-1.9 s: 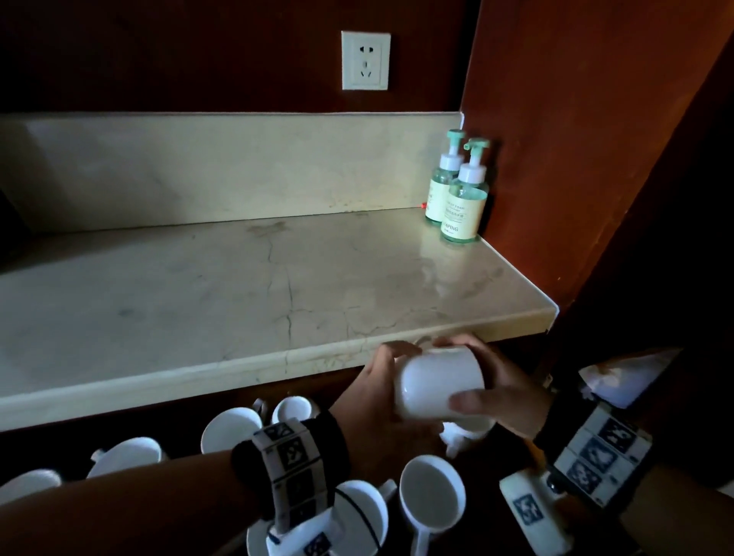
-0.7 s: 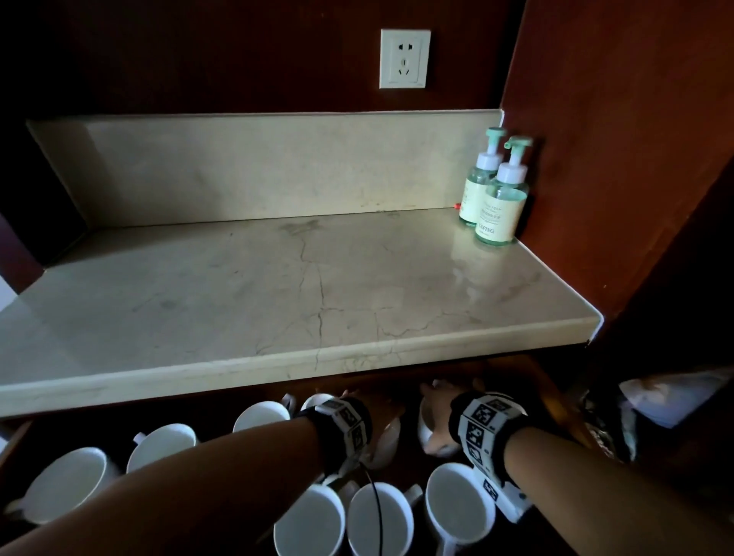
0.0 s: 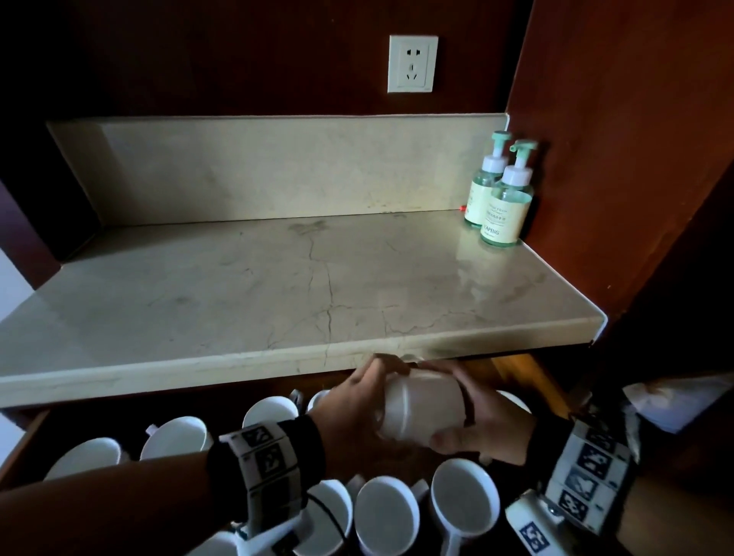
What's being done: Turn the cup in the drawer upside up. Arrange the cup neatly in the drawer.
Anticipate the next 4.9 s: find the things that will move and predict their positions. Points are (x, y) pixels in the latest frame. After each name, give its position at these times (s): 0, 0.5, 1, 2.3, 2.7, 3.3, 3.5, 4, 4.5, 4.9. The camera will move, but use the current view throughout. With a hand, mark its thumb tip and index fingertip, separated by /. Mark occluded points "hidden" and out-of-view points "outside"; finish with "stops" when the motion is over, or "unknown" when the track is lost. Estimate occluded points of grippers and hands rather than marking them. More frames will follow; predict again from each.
white mug: (447, 415) (455, 402) stops
white mug: (422, 407) (394, 434) (387, 431) hidden hidden hidden (399, 418) stops
white mug: (319, 401) (319, 401) (335, 428) (313, 440) (331, 434) (340, 433) (346, 423) stops
left hand: (420, 452)/(408, 367) (328, 436)/(336, 387) (338, 439)/(364, 384) (287, 431)/(290, 385) (259, 451)/(264, 414) (292, 466)/(294, 431) (349, 459)/(350, 424) (479, 487)/(464, 449) (299, 537)/(305, 490) outside/(223, 534)
right hand: (433, 450)/(417, 368) (399, 463)/(380, 396) (400, 456)/(377, 401) (343, 477)/(325, 392) (343, 458)/(325, 399) (345, 463)/(327, 394) (384, 434)/(373, 382) (545, 551)/(515, 490) outside outside/(331, 540)

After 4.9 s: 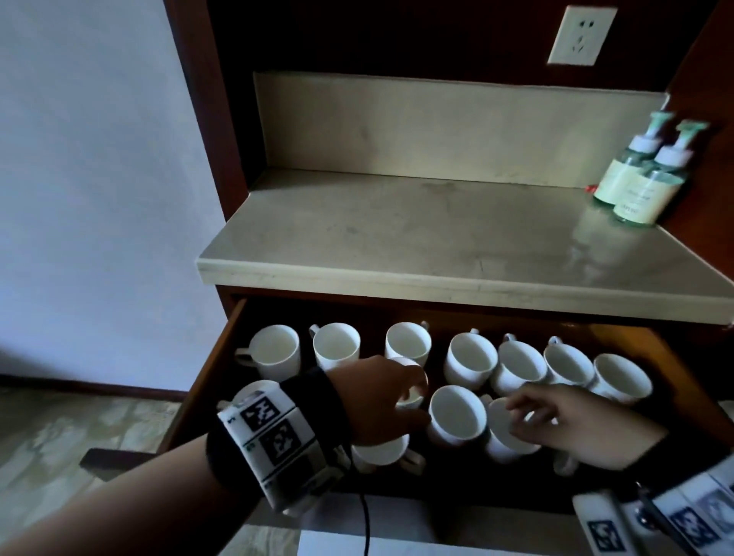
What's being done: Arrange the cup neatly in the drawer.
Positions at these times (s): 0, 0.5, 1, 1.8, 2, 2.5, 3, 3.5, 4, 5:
white mug: (250, 397) (250, 397) (250, 397) (260, 413) (265, 414) (267, 412) (258, 416) (254, 414) (238, 398) (235, 416)
left hand: (440, 409)/(431, 387) (501, 425)/(481, 406) (264, 378)/(273, 354) (201, 361)/(209, 348) (194, 367)/(200, 355) (192, 370)/(197, 362) (196, 374)/(199, 382) (217, 369)/(205, 384) (228, 374)/(209, 388) (212, 401)/(212, 389)
right hand: (500, 429)/(501, 415) (483, 451)/(474, 431) (277, 407)/(288, 377) (254, 400)/(252, 385) (259, 395)/(258, 389) (258, 383)/(259, 387) (244, 394)/(240, 399) (272, 390)/(281, 391) (235, 367)/(252, 365) (255, 400)/(274, 399)

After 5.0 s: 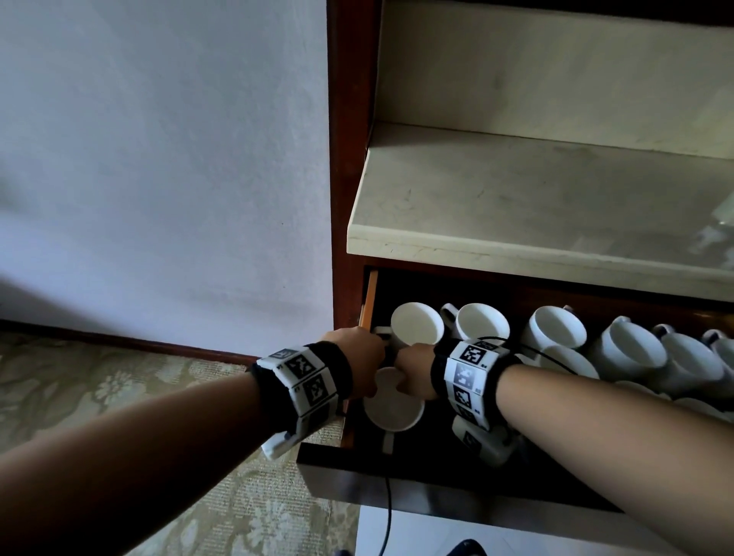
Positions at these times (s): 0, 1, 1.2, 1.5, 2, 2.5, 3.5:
white mug: hidden (495, 402) (506, 401) (508, 390) (500, 352) (461, 405) (453, 412)
white mug: (565, 363) (565, 363) (565, 363) (565, 363) (565, 363) (565, 363) (548, 383)
left hand: (373, 385)/(365, 371) (451, 347)/(430, 341) (488, 359)/(453, 352) (492, 369)/(464, 364) (469, 339)/(456, 364) (464, 360)/(435, 372) (428, 397)/(426, 377)
right hand: (400, 383)/(414, 382) (494, 377)/(490, 371) (492, 363)/(504, 369) (475, 347)/(483, 341) (511, 338)/(509, 344) (462, 381)/(453, 374) (540, 389)/(570, 378)

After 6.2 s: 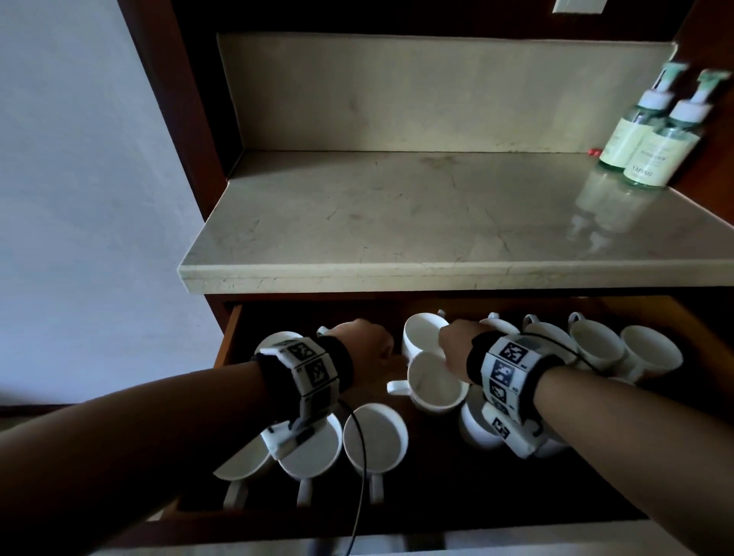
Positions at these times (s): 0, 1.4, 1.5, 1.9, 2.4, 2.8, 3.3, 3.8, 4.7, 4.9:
white mug: (435, 382) (438, 420) (438, 425) (439, 436) (441, 446) stops
white mug: (481, 422) (481, 422) (481, 422) (481, 422) (491, 411) (484, 377) (491, 386) (498, 407) (496, 436) (497, 435)
white mug: (549, 443) (549, 443) (549, 443) (549, 443) (549, 443) (549, 443) (549, 443) (549, 443) (549, 443) (555, 417)
left hand: (407, 356)/(380, 360) (411, 394)/(382, 392) (409, 395)/(383, 394) (420, 405)/(405, 396) (443, 397)/(413, 394) (480, 370)/(440, 382) (493, 338)/(464, 343) (486, 371)/(465, 372) (480, 413)/(462, 399) (484, 412)/(465, 398)
right hand: (447, 358)/(449, 349) (437, 394)/(458, 400) (436, 403)/(460, 405) (437, 413)/(454, 412) (488, 385)/(494, 380) (495, 353)/(506, 363) (506, 355)/(524, 370) (515, 378)/(537, 390) (531, 393)/(557, 386) (542, 405)/(561, 400)

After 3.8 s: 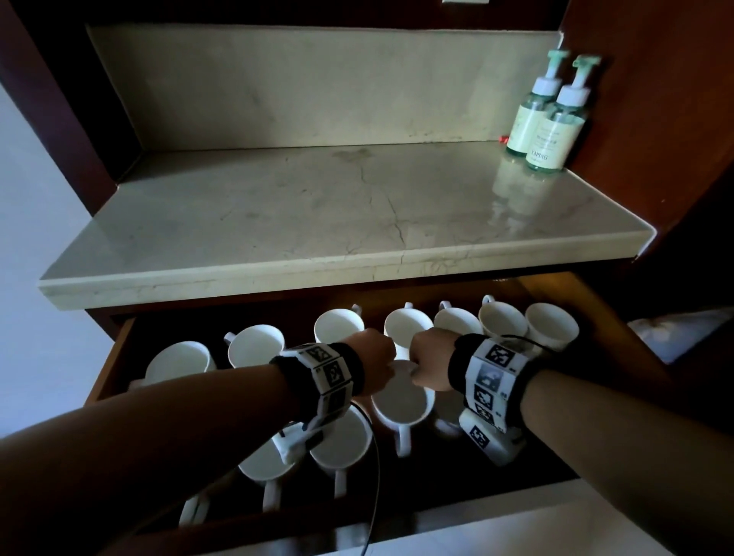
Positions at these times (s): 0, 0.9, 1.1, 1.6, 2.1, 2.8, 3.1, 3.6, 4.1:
white mug: (403, 397) (403, 425) (403, 425) (404, 431) stops
white mug: (452, 410) (452, 410) (458, 400) (458, 359) (457, 367) (457, 411) (458, 422) stops
white mug: (493, 387) (493, 387) (493, 387) (493, 387) (493, 387) (493, 387) (493, 387) (580, 367) (607, 383)
left hand: (391, 362)/(374, 365) (386, 405)/(372, 393) (389, 403)/(374, 391) (415, 384)/(383, 383) (435, 338)/(417, 353) (447, 377)/(426, 375) (448, 393)/(426, 385) (493, 368)/(455, 375) (515, 372)/(486, 369)
right hand: (417, 367)/(432, 376) (434, 379)/(457, 370) (448, 390)/(465, 383) (472, 340)/(494, 337) (471, 348)/(492, 362) (481, 388)/(492, 388) (473, 389)/(480, 393) (525, 369)/(538, 354) (526, 364)/(531, 369)

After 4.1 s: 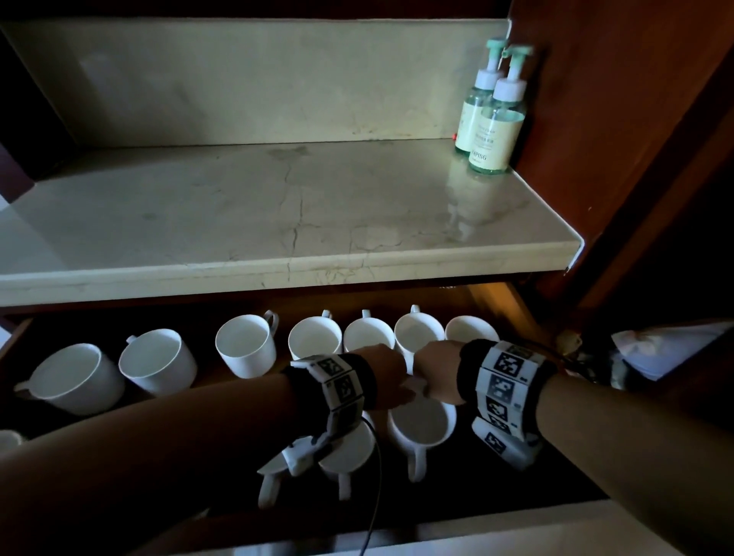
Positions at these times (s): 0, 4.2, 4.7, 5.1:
white mug: (419, 334) (437, 351) stops
left hand: (412, 391)/(390, 385) (373, 357)/(368, 326) (365, 365)/(363, 355) (373, 347)/(371, 342)
right hand: (430, 382)/(436, 388) (457, 346)/(462, 357) (467, 355)/(470, 370) (447, 328)/(458, 325)

